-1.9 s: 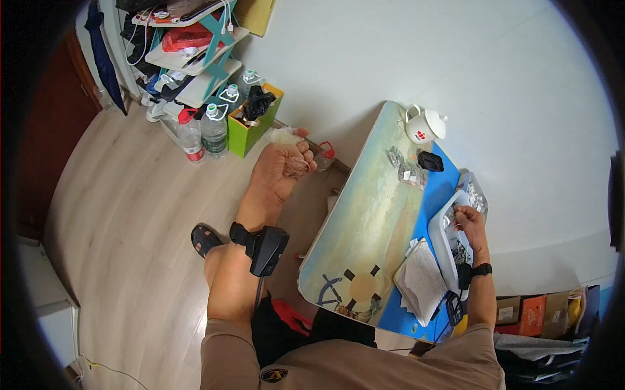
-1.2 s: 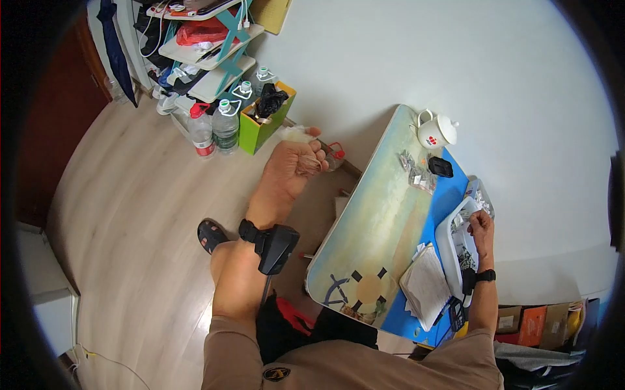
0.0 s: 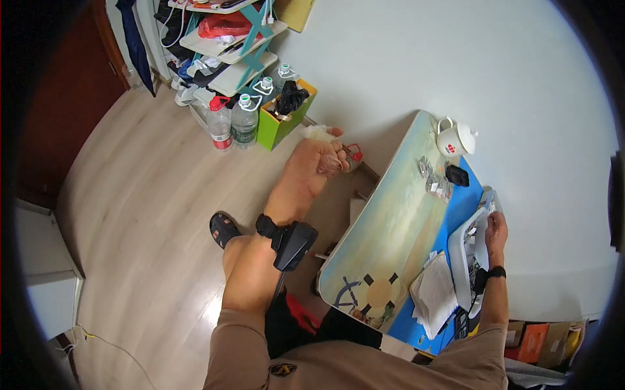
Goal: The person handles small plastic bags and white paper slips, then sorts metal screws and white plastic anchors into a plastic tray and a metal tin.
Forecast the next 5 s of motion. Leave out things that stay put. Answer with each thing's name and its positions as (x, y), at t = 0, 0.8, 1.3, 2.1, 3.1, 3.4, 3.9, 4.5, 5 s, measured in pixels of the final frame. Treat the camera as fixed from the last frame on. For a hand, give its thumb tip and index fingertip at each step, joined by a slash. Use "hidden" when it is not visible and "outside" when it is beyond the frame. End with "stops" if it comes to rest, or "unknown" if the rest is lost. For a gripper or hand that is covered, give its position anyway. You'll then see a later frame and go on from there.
bunch of empty clear plastic bags: (323, 143) (330, 143) (331, 144) (331, 144) (328, 144) (330, 143) (358, 160) (372, 226) (371, 211)
small clear zip bag: (490, 209) (493, 207) (494, 217) (494, 215) (493, 215) (495, 219) (490, 251) (411, 261) (402, 244)
left hand: (334, 155)/(338, 131) (346, 159)/(350, 132) (348, 158)/(353, 134) (346, 161)/(353, 139) (342, 157)/(348, 135) (346, 157)/(350, 135) (372, 186)/(384, 170) (388, 253)/(404, 226) (387, 236)/(394, 214)
right hand: (491, 217)/(492, 217) (501, 206)/(499, 209) (500, 216)/(500, 217) (495, 225)/(495, 223) (494, 223)/(493, 225) (498, 222)/(496, 226) (490, 239)/(482, 236) (411, 238)/(386, 235) (413, 241)/(408, 231)

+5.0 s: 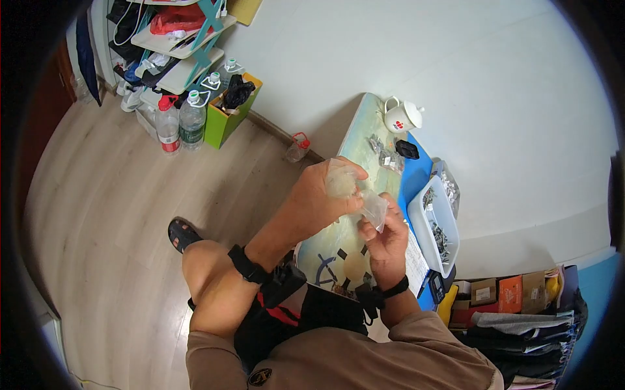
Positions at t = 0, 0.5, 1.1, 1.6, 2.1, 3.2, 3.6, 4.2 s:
small clear zip bag: (373, 209) (367, 203) (362, 201) (365, 202) (362, 199) (359, 205) stops
left hand: (360, 201)/(362, 181) (358, 196)/(357, 177) (354, 193)/(353, 172) (356, 194)/(359, 174) (353, 190)/(348, 169) (354, 197)/(351, 172) (359, 198)/(355, 171) (356, 193)/(352, 171)
right hand: (381, 206)/(374, 199) (378, 213)/(374, 208) (379, 207)/(366, 202) (375, 206)/(373, 206) (375, 210)/(371, 210) (367, 220)/(361, 212) (360, 221)/(355, 214) (366, 215)/(356, 218)

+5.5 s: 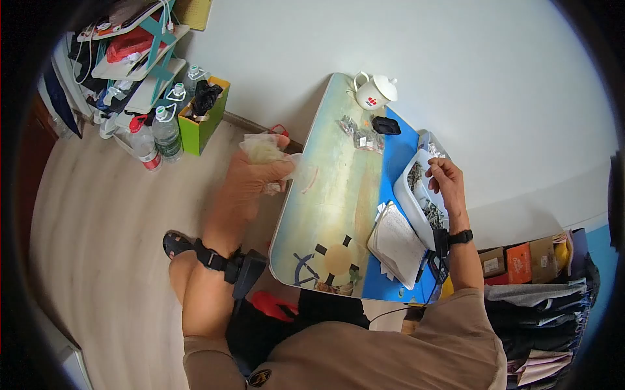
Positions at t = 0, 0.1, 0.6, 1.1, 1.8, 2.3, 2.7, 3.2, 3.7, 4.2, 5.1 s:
bunch of empty clear plastic bags: (265, 155) (270, 157) (258, 162) (266, 173) (254, 164) (236, 158) (226, 152) (226, 149) (220, 148) (217, 142) (213, 143)
small clear zip bag: (304, 175) (312, 178) (305, 185) (299, 155) hidden hidden hidden hidden hidden hidden hidden
small clear zip bag of screws: (348, 126) (348, 126) (348, 126) (348, 126) (348, 126) (347, 125) (348, 122) (341, 124) (424, 168) (420, 178) (424, 160)
small white paper slip: (430, 162) (410, 166) hidden hidden hidden hidden hidden hidden hidden hidden hidden
left hand: (286, 163)/(282, 142) (295, 168)/(295, 146) (285, 175)/(277, 149) (268, 164)/(285, 157) (285, 185)/(287, 160) (247, 152)/(246, 142) (243, 153)/(240, 132) (240, 152)/(238, 134) (235, 150)/(232, 134) (235, 146)/(227, 128) (228, 142)/(225, 128)
right hand: (431, 165)/(426, 165) (416, 171)/(408, 166) (318, 181)/(320, 185) (318, 159)/(325, 161) (281, 198)/(263, 188) (354, 126)/(351, 114) (345, 131)/(348, 114) (337, 134)/(342, 122) (418, 176)/(423, 169) (417, 176)/(415, 176) (426, 170)/(427, 170)

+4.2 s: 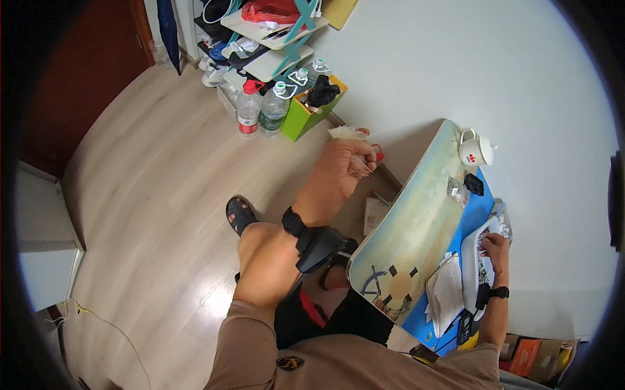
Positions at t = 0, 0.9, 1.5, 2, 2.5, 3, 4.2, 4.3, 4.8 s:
bunch of empty clear plastic bags: (352, 141) (348, 141) (347, 139) (349, 140) (354, 141) (383, 162) (378, 155) stops
small clear zip bag of screws: (485, 242) (495, 227) (499, 224) (500, 223) (500, 227) (407, 164) (387, 157) stops
left hand: (369, 153)/(363, 133) (365, 146)/(363, 133) (363, 143)/(361, 131) (365, 145)/(363, 130) (369, 139)/(372, 134) (388, 147)/(403, 153) (376, 141)/(394, 149) (385, 149)/(397, 149) (376, 138)/(395, 147)
right hand: (485, 239)/(482, 239) (493, 236)/(493, 237) (502, 231)/(502, 234) (501, 232)/(500, 235) (507, 231)/(505, 226) (414, 150)/(407, 144) (414, 161)/(416, 150) (404, 177)/(404, 171) (404, 173)/(392, 159)

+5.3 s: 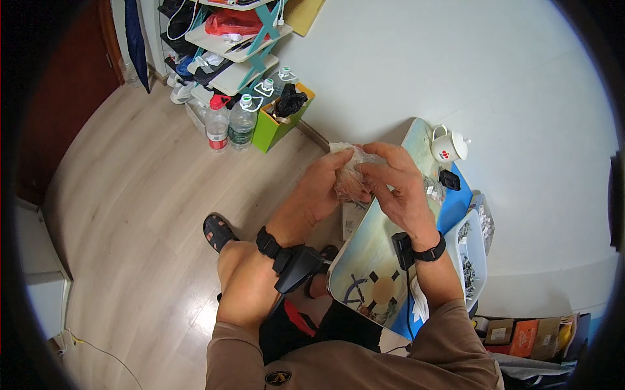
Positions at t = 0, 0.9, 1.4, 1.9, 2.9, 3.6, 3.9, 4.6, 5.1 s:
bunch of empty clear plastic bags: (349, 167) (348, 169) (347, 163) (339, 161) (340, 153) (330, 139) (325, 142) (316, 137) (311, 145)
small clear zip bag of screws: (430, 188) (430, 188) (430, 188) (430, 188) (430, 188) (428, 188) (426, 194) (468, 221) (462, 234)
small white paper slip: hidden hidden (395, 166) (468, 208) (494, 218) hidden hidden hidden hidden
left hand: (344, 149)/(366, 156) (352, 158)/(363, 154) (347, 156)/(359, 148) (347, 162)/(353, 152) (349, 153)/(348, 147) (344, 137)/(340, 128) (340, 139)/(337, 130) (329, 136)/(327, 127) (324, 143)/(322, 135)
right hand: (375, 180)/(366, 169) (365, 185)/(364, 172) (400, 168)/(389, 165) (474, 210)/(466, 208) (493, 220)/(492, 212) (430, 198)/(430, 181) (433, 197)/(429, 187) (466, 231)/(469, 219) (466, 233)/(462, 229)

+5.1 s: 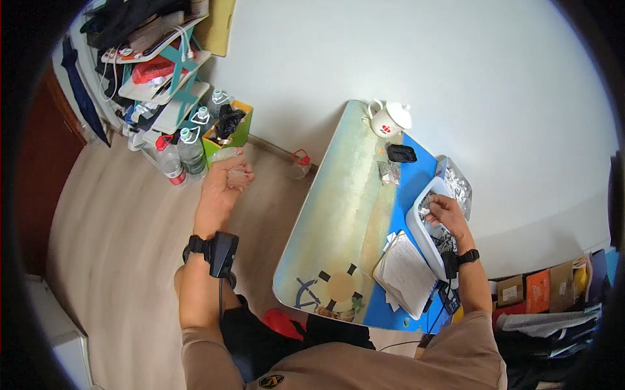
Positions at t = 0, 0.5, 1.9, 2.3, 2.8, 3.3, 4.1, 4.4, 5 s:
bunch of empty clear plastic bags: (230, 164) (214, 160) (203, 159) (203, 159) (212, 161) (232, 165) (262, 183) (239, 169) (240, 160)
small clear zip bag of screws: (428, 207) (433, 205) (446, 180) (446, 176) (450, 175) (308, 165) (272, 179) hidden hidden
left hand: (241, 159)/(240, 151) (227, 155)/(227, 148) (215, 167)/(215, 147) (218, 165)/(216, 146) (229, 166)/(234, 144) (236, 152)/(254, 151) (273, 194)/(289, 173) (247, 180)/(257, 149) (248, 170)/(258, 145)
right hand: (431, 205)/(426, 201) (435, 198)/(435, 202) (452, 185)/(451, 187) (456, 177)/(455, 181) (459, 170)/(455, 174) (310, 149)/(306, 152) (281, 171)/(279, 168) (380, 163)/(375, 156) (382, 186)/(386, 176)

